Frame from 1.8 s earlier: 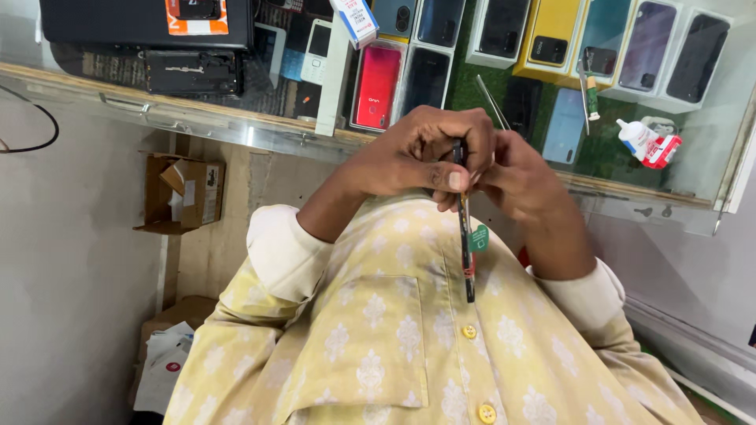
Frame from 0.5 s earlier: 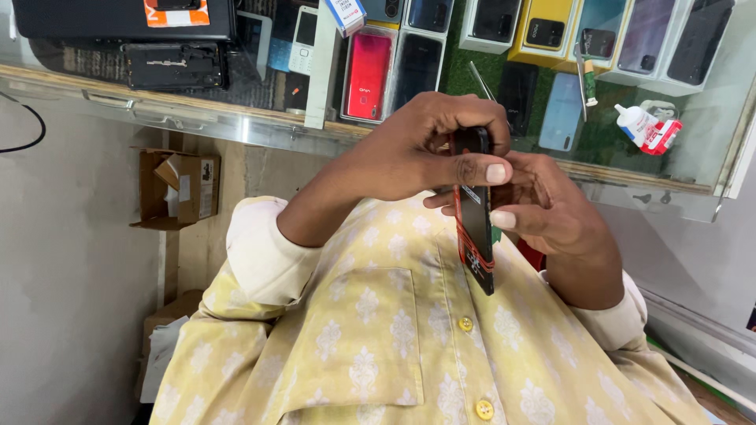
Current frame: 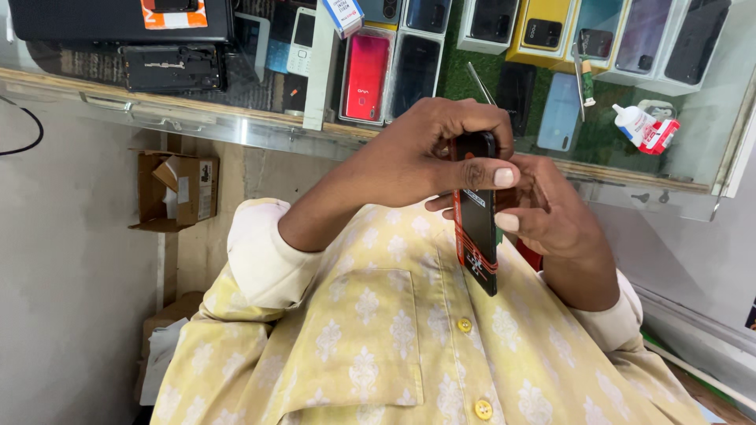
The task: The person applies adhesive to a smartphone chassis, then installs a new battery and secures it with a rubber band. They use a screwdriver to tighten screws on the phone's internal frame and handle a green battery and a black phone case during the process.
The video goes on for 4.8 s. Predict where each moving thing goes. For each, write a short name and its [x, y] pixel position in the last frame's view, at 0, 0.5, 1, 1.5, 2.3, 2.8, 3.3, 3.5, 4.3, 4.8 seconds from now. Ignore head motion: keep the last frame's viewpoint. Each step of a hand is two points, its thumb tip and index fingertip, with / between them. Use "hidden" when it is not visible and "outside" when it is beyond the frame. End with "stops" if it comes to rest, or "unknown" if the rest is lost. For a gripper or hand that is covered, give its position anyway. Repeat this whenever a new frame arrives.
opened smartphone with battery and red rubber band: [476, 213] [477, 211] [474, 214] [463, 214] [448, 215] [453, 217] [453, 218] [453, 218] [453, 218] [442, 222]
left hand: [513, 174]/[493, 174] [512, 172]/[493, 171] [509, 177]/[491, 176] [493, 177]/[475, 176] [474, 179]/[458, 180] [481, 180]/[465, 180] [482, 183]/[465, 179] [481, 184]/[467, 179] [480, 184]/[467, 181] [445, 197]/[432, 193]
right hand: [507, 215]/[455, 174] [506, 213]/[455, 173] [502, 216]/[454, 173] [490, 214]/[445, 173] [476, 219]/[431, 180] [481, 221]/[434, 178] [479, 222]/[433, 181] [480, 222]/[434, 182] [476, 219]/[434, 173] [476, 175]/[446, 165]

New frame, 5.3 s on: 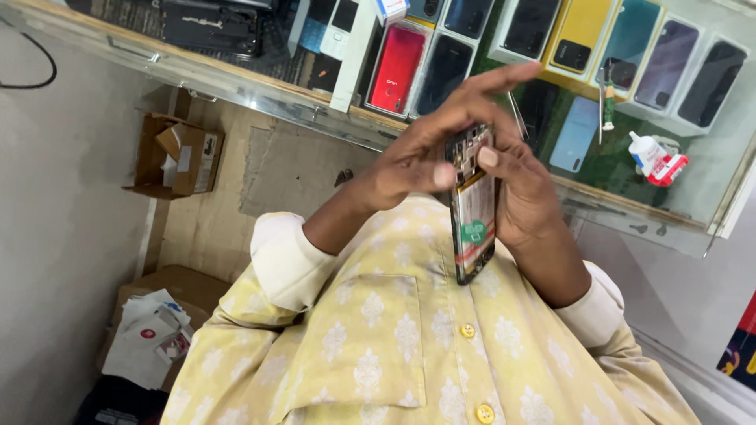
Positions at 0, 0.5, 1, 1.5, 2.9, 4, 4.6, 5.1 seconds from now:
opened smartphone with battery and red rubber band: [472, 203] [393, 162] [209, 139] [146, 124] [316, 96] [336, 110] [340, 108] [334, 111]
black plastic motherboard cover: hidden hidden hidden [222, 33] [340, 21] [346, 27] [347, 28] [338, 32]
left hand: [448, 173]/[487, 139] [372, 138]/[377, 126] [174, 103]/[187, 94] [113, 88]/[132, 85] [323, 58]/[332, 38] [347, 71]/[356, 42] [348, 68]/[359, 42] [341, 71]/[353, 44]
right hand: [487, 157]/[474, 146] [394, 121]/[389, 117] [224, 53]/[230, 61] [225, 35]/[227, 27] [346, 27]/[354, 0] [338, 27]/[355, 10] [343, 27]/[359, 15] [337, 40]/[342, 8]

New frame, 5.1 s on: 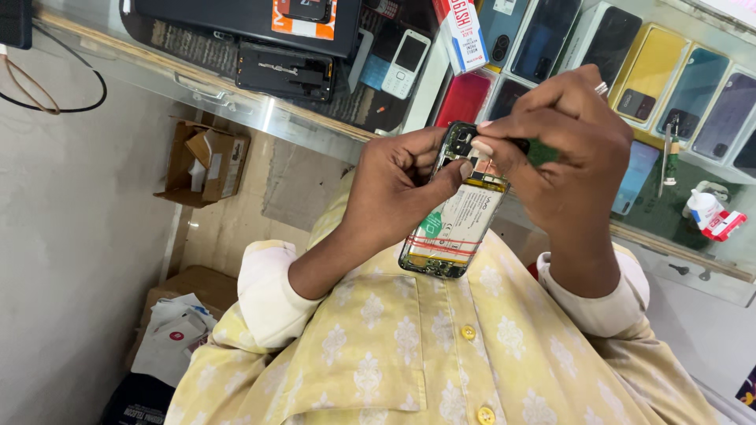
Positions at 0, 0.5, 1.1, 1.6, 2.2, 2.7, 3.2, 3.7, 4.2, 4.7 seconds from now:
opened smartphone with battery and red rubber band: [455, 203] [455, 208] [462, 217] [456, 212] [457, 215] [453, 213] [451, 217] [442, 219] [387, 227] [280, 249]
black plastic motherboard cover: [480, 139] [475, 144] [487, 158] [475, 149] [478, 155] [469, 155] [464, 157] [454, 160] [377, 171] [257, 206]
left hand: [467, 166]/[480, 139] [466, 170]/[476, 155] [468, 175]/[480, 162] [456, 164]/[470, 161] [467, 164]/[471, 159] [460, 164]/[463, 161] [457, 168]/[458, 164] [449, 169]/[452, 169] [364, 178]/[376, 176] [243, 212]/[265, 208]
right hand: [474, 144]/[491, 121] [468, 145]/[491, 135] [493, 155]/[492, 138] [488, 147]/[482, 133] [542, 143]/[511, 139] [519, 155]/[511, 147] [507, 160]/[497, 150] [473, 160]/[469, 161] [404, 152]/[396, 152] [299, 76]/[299, 70]

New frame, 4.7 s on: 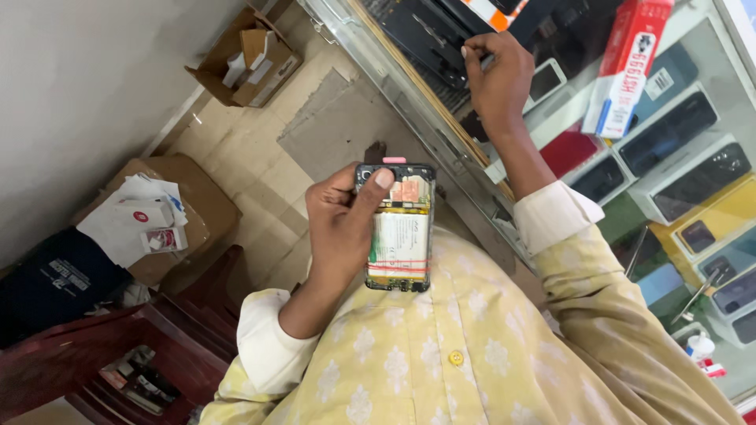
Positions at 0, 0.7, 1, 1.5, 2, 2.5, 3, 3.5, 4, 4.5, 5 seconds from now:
opened smartphone with battery and red rubber band: [398, 228] [383, 169] [395, 162] [428, 166] [529, 213] [586, 253] [591, 259] [610, 274] [658, 313] [681, 347] [688, 353]
black plastic motherboard cover: [397, 172] [395, 113] [414, 104] [460, 110] [581, 166] [646, 212] [650, 221] [673, 238] [721, 279] [745, 313] [754, 320]
left hand: [385, 173]/[398, 177] [386, 110]/[396, 129] [405, 102]/[418, 114] [451, 109]/[458, 124] [577, 164]/[570, 177] [650, 215]/[628, 222] [653, 223]/[628, 228] [676, 240]/[650, 248] [721, 282]/[703, 289] [744, 315]/[729, 320] outside/[740, 325]
right hand: [465, 47]/[470, 41] [461, 44]/[466, 43] [462, 44]/[465, 43] [501, 62]/[506, 60] [643, 198]/[648, 199] [650, 235]/[680, 232] [667, 239]/[685, 235] [694, 257]/[688, 238] [748, 309]/[752, 284] outside outside

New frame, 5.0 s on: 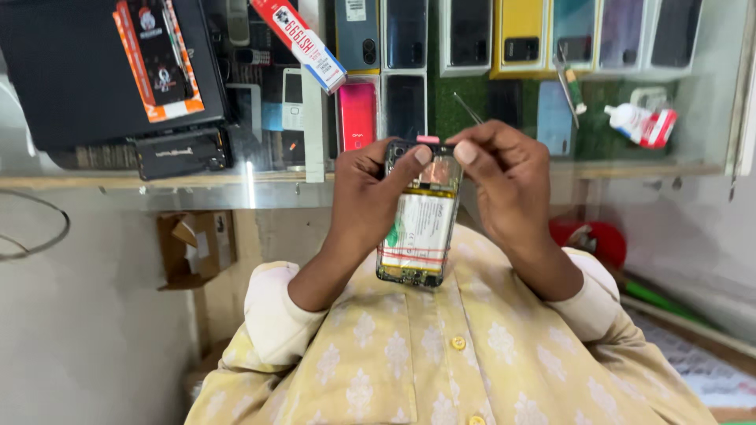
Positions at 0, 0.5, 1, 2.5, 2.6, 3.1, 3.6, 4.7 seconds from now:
opened smartphone with battery and red rubber band: [419, 215] [382, 224] [362, 220] [293, 179] [290, 179] [266, 172] [262, 187] [271, 198]
black plastic motherboard cover: [426, 150] [385, 160] [351, 154] [280, 128] [278, 128] [258, 131] [247, 140] [253, 151]
green screwdriver with tan band: [572, 81] [573, 71] [574, 79] [395, 163] [392, 164] [367, 159] [356, 154] [342, 148]
left hand: [424, 152]/[432, 159] [381, 158]/[367, 191] [345, 156]/[361, 158] [282, 132]/[290, 135] [279, 132]/[285, 132] [266, 139]/[260, 134] [249, 142]/[251, 138] [255, 150]/[263, 152]
right hand: [468, 145]/[457, 144] [574, 54]/[583, 54] [573, 54]/[580, 52] [348, 167]/[341, 142] [343, 165]/[334, 142] [292, 167]/[295, 142] [290, 168]/[306, 155] [277, 172]/[283, 156]

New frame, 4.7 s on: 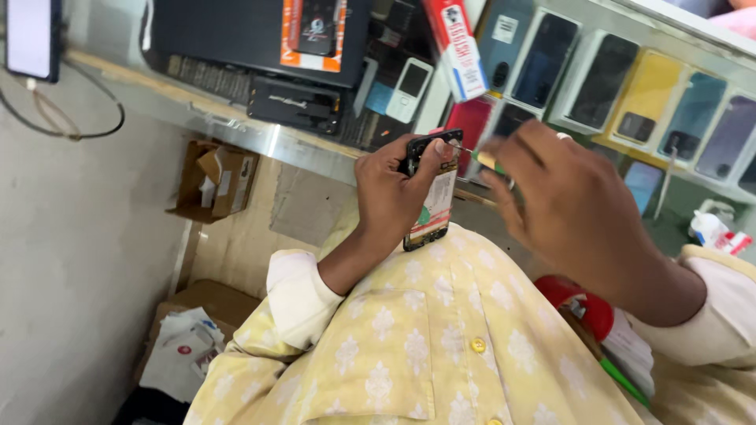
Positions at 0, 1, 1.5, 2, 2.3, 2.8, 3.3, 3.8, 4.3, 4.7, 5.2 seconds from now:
opened smartphone with battery and red rubber band: [432, 191] [327, 218] [304, 239] [294, 233] [300, 225] [336, 217] [372, 212] [392, 210] [400, 208] [410, 200] [414, 192]
black plastic motherboard cover: [435, 141] [304, 172] [283, 197] [279, 187] [294, 178] [335, 164] [379, 160] [405, 157] [417, 157] stops
green screwdriver with tan band: [491, 163] [396, 99] [311, 97] [300, 102] [304, 91] [365, 159] [417, 143] [449, 141] [475, 140] [474, 189] [479, 187]
left hand: [443, 141]/[440, 144] [300, 176]/[314, 173] [272, 199]/[294, 196] [267, 197]/[287, 184] [282, 189]/[303, 181] [333, 173]/[348, 175] [377, 169]/[392, 164] [405, 164]/[411, 167] [411, 159]/[422, 162] [418, 158]/[426, 153] [428, 159]/[429, 143]
right hand: [488, 179]/[500, 166] [389, 113]/[381, 93] [298, 98]/[293, 93] [296, 99]/[288, 99] [291, 96]/[291, 93] [345, 170]/[332, 153] [386, 157]/[382, 144] [412, 152]/[413, 139] [479, 153]/[480, 124] [478, 197]/[486, 181] [482, 197]/[490, 177]

